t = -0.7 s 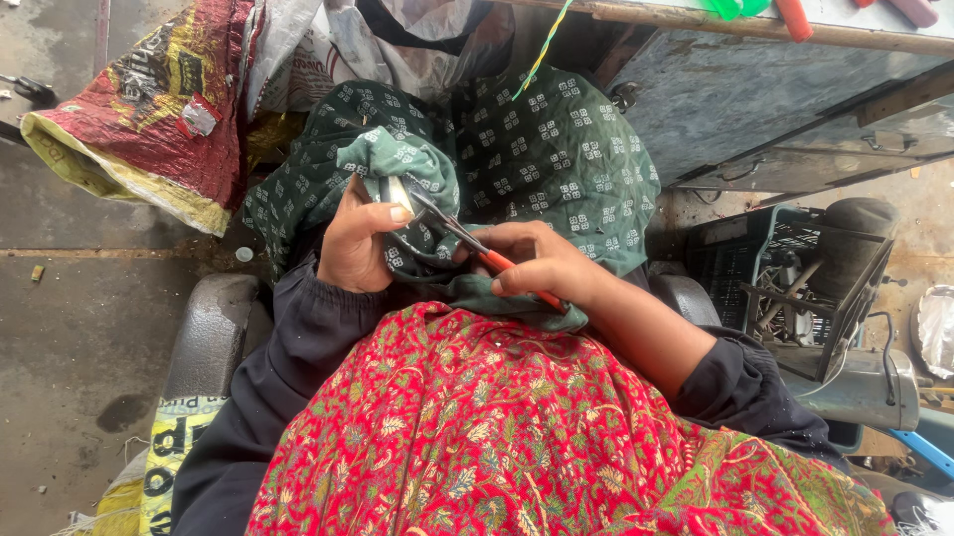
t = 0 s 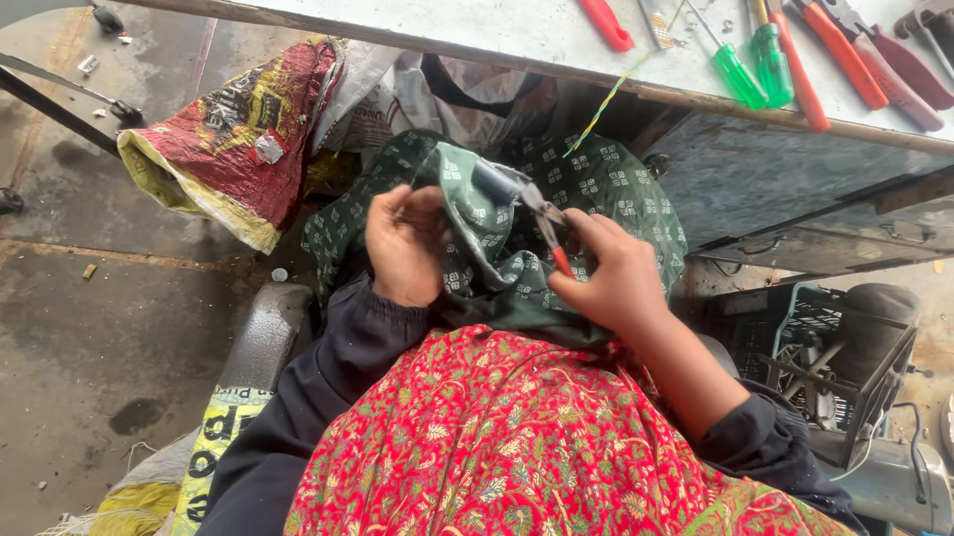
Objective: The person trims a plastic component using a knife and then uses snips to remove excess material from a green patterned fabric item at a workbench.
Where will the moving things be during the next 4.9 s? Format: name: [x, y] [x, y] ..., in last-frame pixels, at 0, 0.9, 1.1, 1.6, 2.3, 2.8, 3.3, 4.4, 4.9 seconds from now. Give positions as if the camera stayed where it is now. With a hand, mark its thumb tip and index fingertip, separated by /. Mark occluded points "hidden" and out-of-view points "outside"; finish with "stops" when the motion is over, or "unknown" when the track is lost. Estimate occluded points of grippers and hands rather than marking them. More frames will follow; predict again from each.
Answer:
red-handled snips: [547, 231] [532, 237] [534, 239] [538, 258] [540, 258] [562, 250] [550, 260] [525, 252] [538, 274]
plastic component wrapped in green patterned fabric: [480, 194] [478, 193] [480, 196] [488, 208] [490, 204] [486, 200] [496, 210] [480, 201] [483, 221]
left hand: [399, 181]/[439, 185] [485, 204]/[485, 181] [492, 214]/[484, 176] [488, 232]/[489, 189] [492, 223]/[495, 203] [476, 214]/[488, 196] [507, 244]/[506, 214] [503, 229]/[463, 190] [479, 220]/[481, 242]
right hand: [558, 271]/[567, 216] [542, 263]/[553, 204] [543, 270]/[558, 206] [565, 304]/[558, 244] [553, 300]/[558, 239] [572, 300]/[583, 221] [563, 295]/[568, 229] [533, 284]/[545, 230] [560, 318]/[532, 279]

